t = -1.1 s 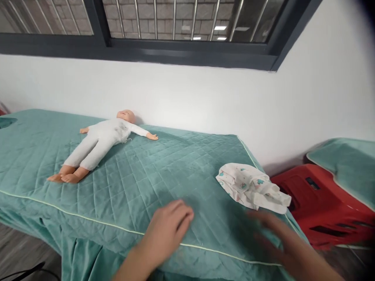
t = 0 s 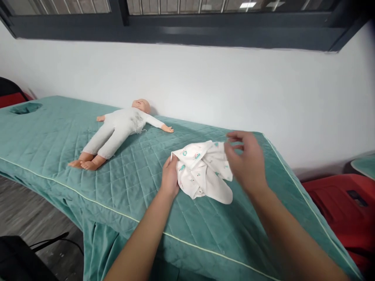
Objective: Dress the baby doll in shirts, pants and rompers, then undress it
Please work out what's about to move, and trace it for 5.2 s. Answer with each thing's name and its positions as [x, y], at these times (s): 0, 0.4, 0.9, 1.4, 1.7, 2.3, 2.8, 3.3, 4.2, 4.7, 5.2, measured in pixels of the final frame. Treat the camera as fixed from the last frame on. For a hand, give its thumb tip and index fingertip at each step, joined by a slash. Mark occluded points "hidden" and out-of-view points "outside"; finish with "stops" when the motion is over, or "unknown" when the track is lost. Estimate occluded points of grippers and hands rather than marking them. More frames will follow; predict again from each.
white baby shirt with teal print: [202, 168] [193, 166] [219, 156] [213, 159] [217, 161] [207, 165] [215, 171] [206, 175] [210, 176] stops
white baby pants with teal print: hidden hidden hidden [220, 193] [215, 191] [244, 193] [305, 214] [276, 237] [289, 202] [287, 201] [295, 204]
left hand: [178, 152]/[183, 152] [176, 152]/[184, 152] [192, 161]/[194, 153] [213, 189]/[209, 157] [209, 179]/[213, 166] [180, 157]/[180, 157] [176, 155]/[178, 156] [170, 154]/[175, 152] [172, 154]/[178, 153] [174, 154]/[177, 154] [176, 155]/[179, 155]
right hand: [227, 144]/[226, 136] [202, 174]/[203, 174] [246, 113]/[225, 118] [227, 173]/[229, 162] [216, 193]/[219, 186] [242, 193]/[241, 183] [342, 219]/[351, 202] [281, 236]/[283, 207] [292, 194]/[308, 181] [296, 203]/[296, 192] [304, 198]/[320, 189]

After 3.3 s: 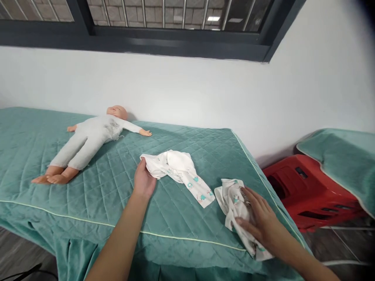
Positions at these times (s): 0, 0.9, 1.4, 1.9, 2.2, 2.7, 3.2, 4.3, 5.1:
white baby shirt with teal print: [178, 169] [180, 169] [179, 170] [179, 169] [168, 163] [158, 154] [180, 182] [177, 176] [177, 159]
white baby pants with teal print: [239, 212] [250, 182] [248, 182] [253, 183] stops
left hand: [145, 155]/[151, 153] [148, 154]/[153, 153] [149, 155]/[153, 154] [150, 155]/[153, 155] [163, 151]/[164, 153] [122, 128]/[127, 123] [131, 137]/[131, 136] [168, 155]/[161, 143] [170, 140]/[165, 134]
right hand: [240, 210]/[241, 186] [249, 175]/[260, 163] [252, 182]/[253, 173] [254, 176]/[265, 167] [176, 171]/[175, 156] [214, 129]/[196, 122] [234, 150]/[221, 146] [182, 157]/[194, 147] [183, 143]/[194, 138]

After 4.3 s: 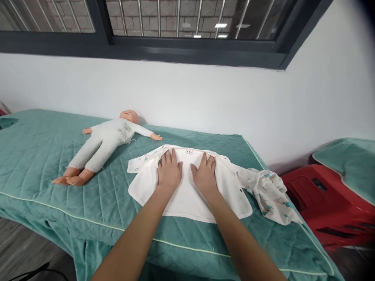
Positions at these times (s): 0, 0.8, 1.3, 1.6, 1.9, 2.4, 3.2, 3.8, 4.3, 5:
white baby shirt with teal print: [189, 183] [188, 166] [188, 164] [188, 164] [188, 164] [187, 162] [188, 162] [185, 161] [185, 161] [189, 161]
left hand: [180, 162]/[173, 150] [181, 147]/[175, 140] [181, 146]/[175, 140] [181, 146]/[175, 140] [181, 145]/[175, 140] [179, 143]/[174, 138] [181, 148]/[173, 143] [182, 163]/[175, 155] [153, 161]/[150, 153] [138, 140]/[142, 139]
right hand: [194, 165]/[206, 155] [194, 150]/[204, 145] [194, 148]/[204, 143] [194, 148]/[202, 144] [194, 148]/[202, 143] [193, 146]/[201, 141] [193, 147]/[199, 144] [183, 159]/[187, 151] [177, 185]/[178, 171] [165, 139]/[166, 145]

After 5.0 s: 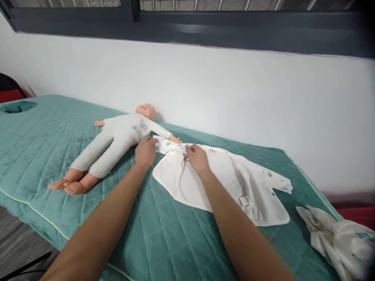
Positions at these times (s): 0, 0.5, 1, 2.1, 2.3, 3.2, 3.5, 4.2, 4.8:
white baby shirt with teal print: [216, 180] [220, 180] [233, 184] [224, 183] [226, 183] [222, 184] [222, 183] [221, 183] [212, 182]
left hand: [153, 142]/[158, 141] [168, 161]/[162, 162] [203, 189]/[202, 187] [164, 170]/[158, 164] [179, 176]/[180, 168] [199, 194]/[204, 193] [198, 192]/[204, 192] [196, 190]/[203, 185] [199, 158]/[198, 149]
right hand: [188, 145]/[187, 153] [190, 151]/[187, 151] [210, 148]/[205, 147] [193, 147]/[191, 144] [191, 152]/[188, 147] [257, 165]/[253, 159] [251, 173]/[247, 166] [256, 174]/[249, 163] [214, 163]/[218, 156]

